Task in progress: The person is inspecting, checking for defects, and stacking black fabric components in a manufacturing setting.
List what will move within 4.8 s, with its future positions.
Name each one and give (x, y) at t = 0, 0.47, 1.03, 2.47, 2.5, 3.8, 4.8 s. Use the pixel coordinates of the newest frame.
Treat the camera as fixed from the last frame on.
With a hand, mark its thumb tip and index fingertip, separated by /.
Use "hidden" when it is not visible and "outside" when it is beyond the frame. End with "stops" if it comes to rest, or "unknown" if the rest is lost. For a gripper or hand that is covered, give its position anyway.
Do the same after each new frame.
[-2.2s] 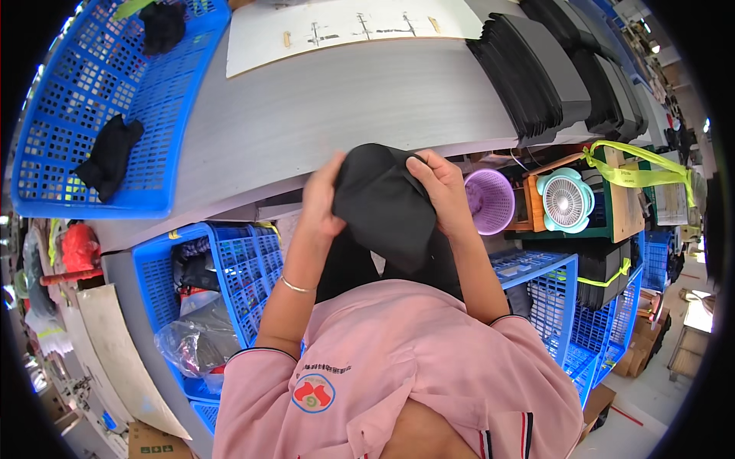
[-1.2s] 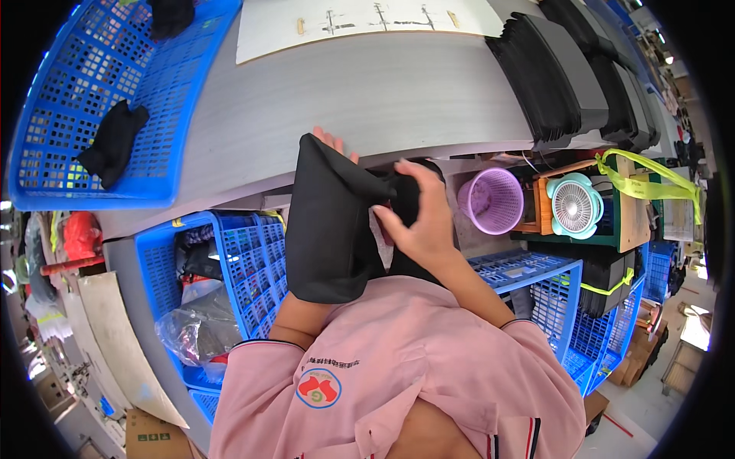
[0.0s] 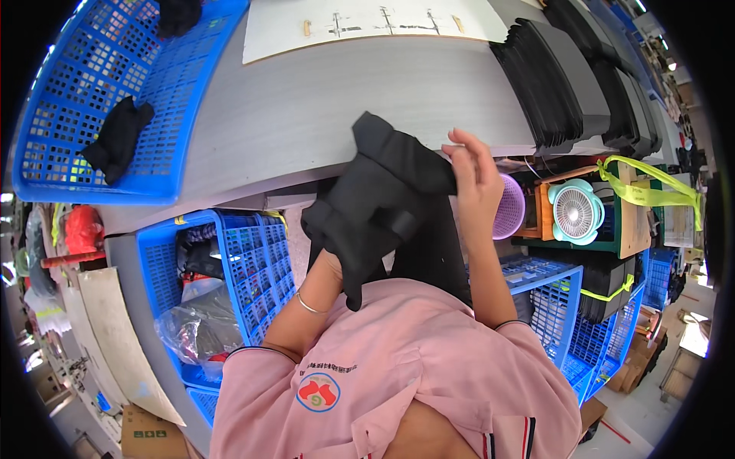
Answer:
black fabric pouch: (373, 201) (362, 202) (399, 109) (390, 91) stops
flat black insert panel: (574, 73) (574, 73) (574, 73) (574, 73) (574, 73) (570, 75) (459, 214)
left hand: (391, 227)/(390, 192) (355, 202)/(355, 179) (333, 160)/(334, 151) (355, 110)/(351, 89) (358, 111)/(356, 88) (382, 189)/(379, 169) (463, 218)/(479, 212)
right hand: (447, 154)/(452, 135) (419, 187)/(421, 183) (479, 114)/(476, 109) (440, 117)/(454, 105) (440, 118)/(454, 103) (577, 93)/(576, 86) (465, 267)/(469, 253)

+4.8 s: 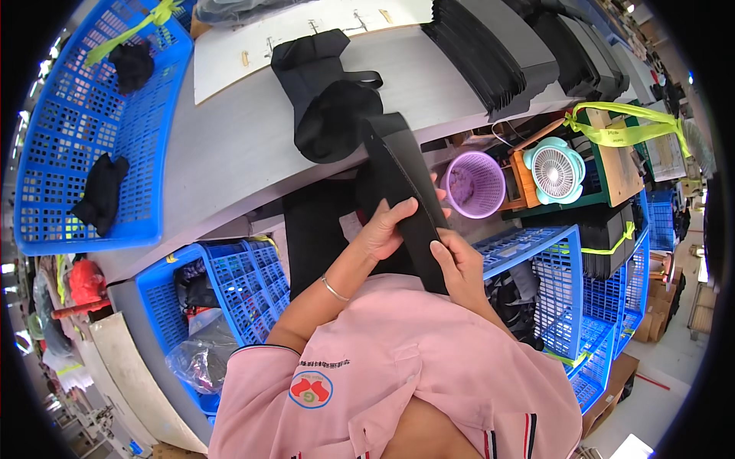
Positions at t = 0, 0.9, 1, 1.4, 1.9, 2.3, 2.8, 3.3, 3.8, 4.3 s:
black fabric pouch: (325, 95) (321, 73) (335, 78) (391, 106) (388, 111) (380, 115) (389, 107) (368, 107) (353, 114) (344, 142)
flat black insert panel: (411, 197) (367, 165) (371, 170) (394, 193) (402, 191) (396, 193) hidden hidden hidden hidden
left hand: (413, 200)/(434, 192) (330, 133)/(337, 114) (362, 159)/(375, 141) (365, 206)/(356, 161) (377, 187)/(383, 143) (383, 192)/(381, 150) (350, 186)/(342, 158) (358, 188)/(365, 189) (335, 187)/(327, 177) (343, 162)/(343, 136)
right hand: (432, 249)/(434, 235) (390, 193)/(389, 165) (381, 180)/(381, 157) (401, 142)/(393, 129) (412, 145)/(399, 132) (409, 145)/(394, 141) (392, 142)/(388, 133) (355, 177)/(351, 159) (340, 184)/(341, 168) (352, 226)/(349, 209)

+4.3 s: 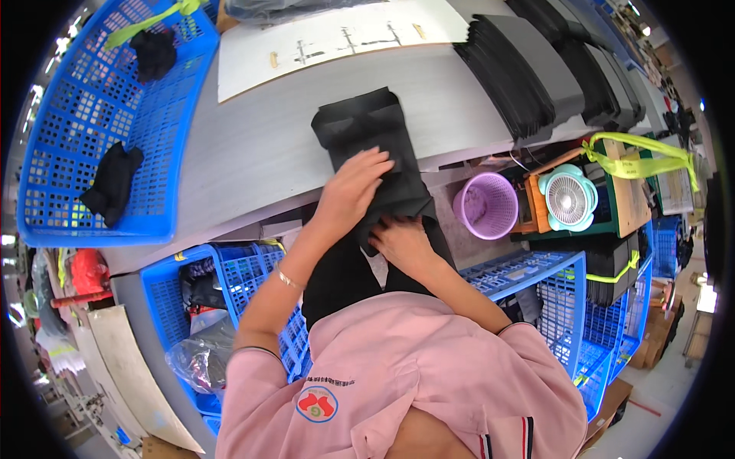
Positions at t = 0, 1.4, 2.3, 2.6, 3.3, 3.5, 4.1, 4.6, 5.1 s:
black fabric pouch: (373, 158) (514, 345) hidden hidden hidden hidden hidden hidden hidden
black fabric pouch: (111, 182) (111, 182) (111, 182) (114, 180) (289, 124) (286, 116) (398, 185) (424, 179) (352, 193)
left hand: (371, 179)/(374, 153) (291, 137)/(291, 132) (150, 170)/(140, 166) (142, 157)/(132, 156) (261, 150)/(247, 140) (327, 150)/(318, 129) (448, 265)/(450, 259) (388, 208)/(394, 208) (301, 114)/(307, 114)
right hand: (372, 242)/(370, 225) (487, 341)/(491, 347) (510, 301)/(517, 306) (514, 269)/(522, 261) (440, 221)/(441, 201) (425, 222)/(424, 207) (379, 134)/(375, 128) (398, 145)/(399, 146) (407, 262)/(395, 257)

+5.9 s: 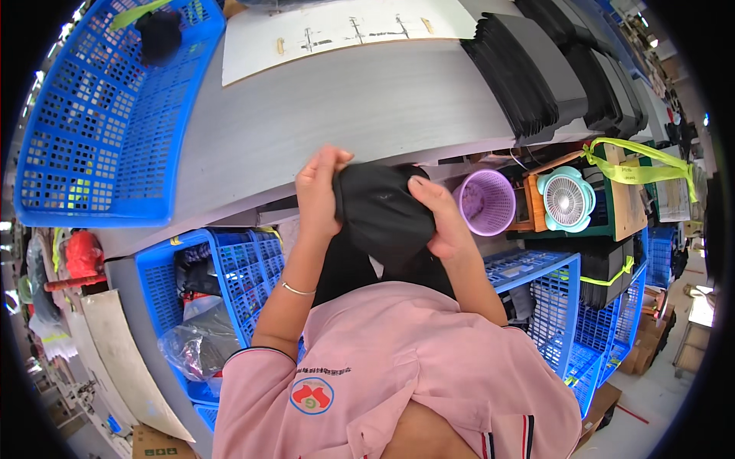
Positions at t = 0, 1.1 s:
black fabric pouch: (382, 215) (346, 208)
left hand: (339, 154)/(347, 157) (372, 219)/(372, 202)
right hand: (411, 184)/(396, 184) (416, 194)/(420, 182)

